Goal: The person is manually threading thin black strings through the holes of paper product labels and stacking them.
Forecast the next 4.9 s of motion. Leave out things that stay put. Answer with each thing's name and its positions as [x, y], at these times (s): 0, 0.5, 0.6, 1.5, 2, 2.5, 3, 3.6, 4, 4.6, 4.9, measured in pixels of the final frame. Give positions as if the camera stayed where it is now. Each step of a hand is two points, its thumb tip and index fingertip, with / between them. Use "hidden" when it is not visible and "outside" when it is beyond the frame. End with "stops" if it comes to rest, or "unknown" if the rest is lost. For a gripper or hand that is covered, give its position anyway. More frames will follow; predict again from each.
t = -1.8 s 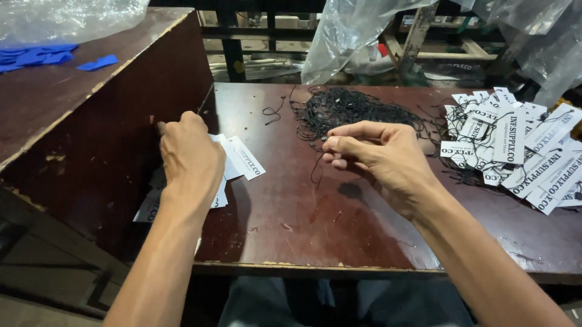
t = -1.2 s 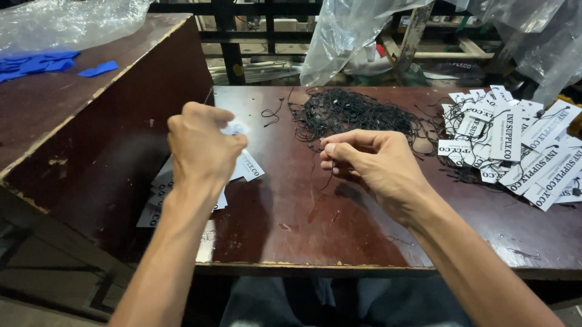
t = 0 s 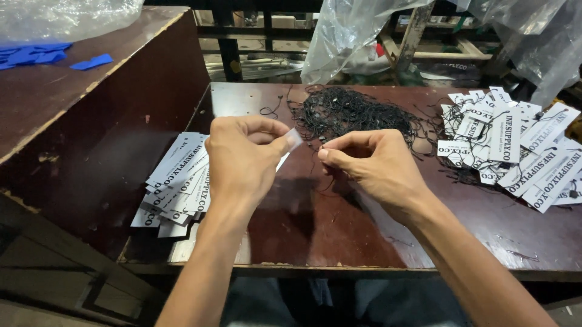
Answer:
white printed paper label: [283, 153] [302, 172] [301, 173] [320, 157] [326, 140] [324, 141] [316, 141] [338, 129] [355, 122] [368, 122] [406, 110]
thin black string: [326, 173] hidden hidden hidden [324, 172] [321, 156] [322, 145] [320, 144] [309, 144] [306, 144] [381, 119]
left hand: [291, 142]/[293, 132] [317, 151]/[315, 140] [316, 151]/[314, 140] [316, 148]/[327, 147] [320, 146]/[330, 148] [317, 148]/[320, 151] [304, 153]/[308, 154] [291, 157]/[296, 157] [279, 153]/[285, 158] [259, 158]/[265, 166] [279, 171]/[273, 164]
right hand: [318, 159]/[318, 153] [316, 157]/[310, 154] [318, 157]/[312, 153] [325, 154]/[316, 148] [332, 150]/[322, 154] [337, 139]/[330, 143] [348, 130]/[340, 134] [373, 119]/[367, 124] [385, 118]/[379, 120] [397, 119]/[391, 118] [432, 111]/[423, 113]

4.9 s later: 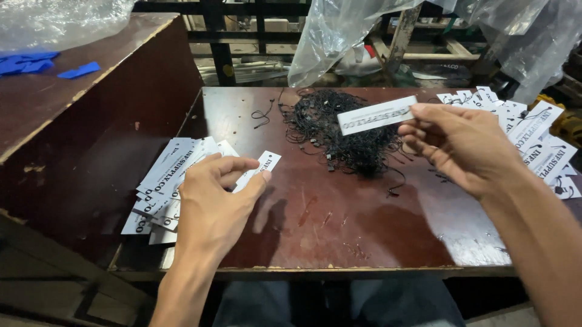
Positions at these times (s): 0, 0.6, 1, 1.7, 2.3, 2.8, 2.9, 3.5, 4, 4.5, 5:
white printed paper label: [377, 115] [511, 113] [513, 118] [507, 132] stops
thin black string: hidden hidden hidden hidden hidden hidden hidden [321, 156] [290, 160] [293, 160] [299, 169]
left hand: [267, 175]/[262, 167] [263, 190]/[264, 185] [264, 189]/[266, 184] [260, 189]/[265, 186] [256, 187]/[261, 183] [336, 160]/[345, 177] [347, 145]/[357, 178] [311, 151]/[319, 173] [259, 180]/[274, 182] [266, 173]/[280, 172] [283, 173]/[291, 169]
right hand: [417, 111]/[409, 114] [551, 116]/[546, 122] [557, 122]/[553, 126] [533, 119]/[530, 121] [357, 163]/[365, 160] [360, 153]/[358, 153] [352, 160]/[348, 159] [335, 169]/[335, 145] [346, 148]/[347, 129] [335, 142]/[332, 137] [341, 137]/[340, 132]

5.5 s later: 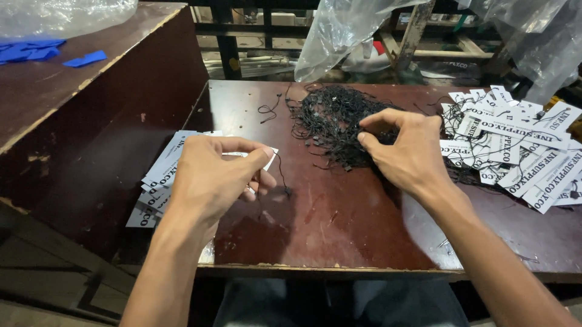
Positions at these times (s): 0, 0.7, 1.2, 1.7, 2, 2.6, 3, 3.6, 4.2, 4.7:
white printed paper label: hidden hidden hidden hidden hidden [195, 161] [236, 144] [330, 157] [338, 160] [328, 200]
thin black string: [281, 174] [311, 174] [319, 197] [320, 195] [319, 194] [318, 196] [307, 197] [337, 183] [343, 184] [346, 189]
left hand: [264, 160]/[273, 158] [292, 144]/[297, 151] [273, 158]/[275, 168] [207, 150]/[193, 143] [196, 145]/[193, 175] [170, 153]/[173, 164] [235, 153]/[229, 152] [318, 165]/[328, 156] [338, 167]/[345, 153] [339, 170]/[350, 158]
right hand: [363, 140]/[357, 132] [327, 200]/[321, 184] [381, 159]/[369, 152] [370, 176]/[358, 154] [365, 176]/[352, 158] [363, 161]/[347, 158] [323, 183]/[319, 177] [328, 171]/[327, 173] [336, 164]/[333, 172] [333, 171]/[333, 169]

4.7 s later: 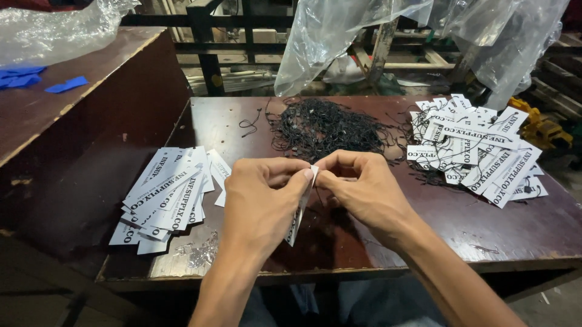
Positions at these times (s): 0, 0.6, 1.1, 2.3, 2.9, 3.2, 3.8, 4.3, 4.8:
white printed paper label: [301, 205] [295, 212] [303, 176] [313, 164] [331, 155] [339, 150] [450, 129] [482, 126] [466, 137]
thin black string: [318, 194] [310, 195] [308, 172] [283, 186] [277, 184] [333, 161] hidden hidden hidden
left hand: [309, 177]/[320, 166] [306, 172]/[314, 169] [294, 177]/[303, 179] [263, 196]/[274, 204] [244, 199]/[253, 203] [250, 199]/[257, 202] [254, 208]/[258, 206] [254, 206]/[258, 203] [256, 203]/[261, 200]
right hand: [306, 178]/[306, 177] [311, 174]/[301, 175] [324, 159]/[319, 160] [351, 143]/[345, 142] [370, 135]/[364, 136] [376, 135]/[371, 134] [485, 120]/[485, 120] [521, 117]/[520, 122] [478, 110]/[482, 111]

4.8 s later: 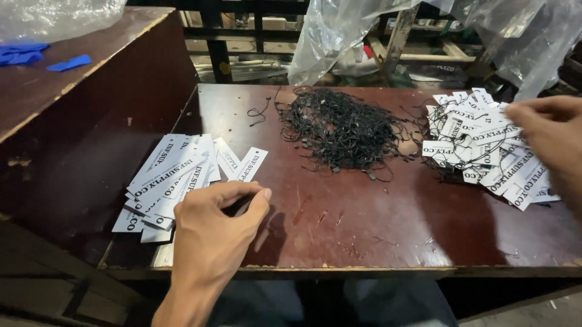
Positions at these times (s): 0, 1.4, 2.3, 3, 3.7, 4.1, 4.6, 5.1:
white printed paper label: [248, 168] [248, 168] [248, 168] [248, 168] [248, 168] [255, 156] [250, 151] [237, 158]
thin black string: hidden [347, 190] [354, 182] [358, 173] [344, 200] stops
left hand: [265, 194]/[271, 192] [328, 179]/[338, 192] [352, 177]/[362, 185] [351, 205]/[363, 220] [260, 154]/[262, 142] [253, 162]/[240, 156] [221, 160]/[230, 170] [201, 155]/[192, 144]
right hand: [503, 105]/[508, 106] [352, 186]/[349, 196] [351, 154]/[342, 168] [360, 123]/[357, 128] [364, 140]/[362, 137] [355, 155]/[355, 147] stops

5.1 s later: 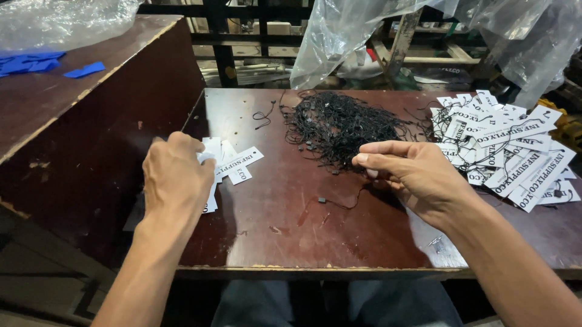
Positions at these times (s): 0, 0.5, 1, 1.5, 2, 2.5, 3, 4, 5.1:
white printed paper label: hidden hidden [199, 167] [238, 160] [303, 197] [323, 201] [325, 203] [324, 205] [332, 181]
thin black string: [346, 203] [347, 203] [348, 203] [344, 203] [338, 178] hidden hidden hidden [335, 163]
left hand: [208, 158]/[198, 147] [200, 163]/[177, 154] [191, 168]/[197, 140] [238, 158]/[241, 148] [319, 170]/[315, 155] [329, 165]/[332, 160] [329, 169]/[331, 166] [328, 168]/[330, 158] [320, 175]/[328, 189]
right hand: [358, 159]/[359, 153] [368, 155]/[370, 155] [365, 159]/[369, 159] [355, 169]/[350, 164] [343, 169]/[341, 157] [339, 167]/[340, 156] [342, 167]/[341, 153] [341, 168]/[341, 151] [348, 150]/[355, 142]

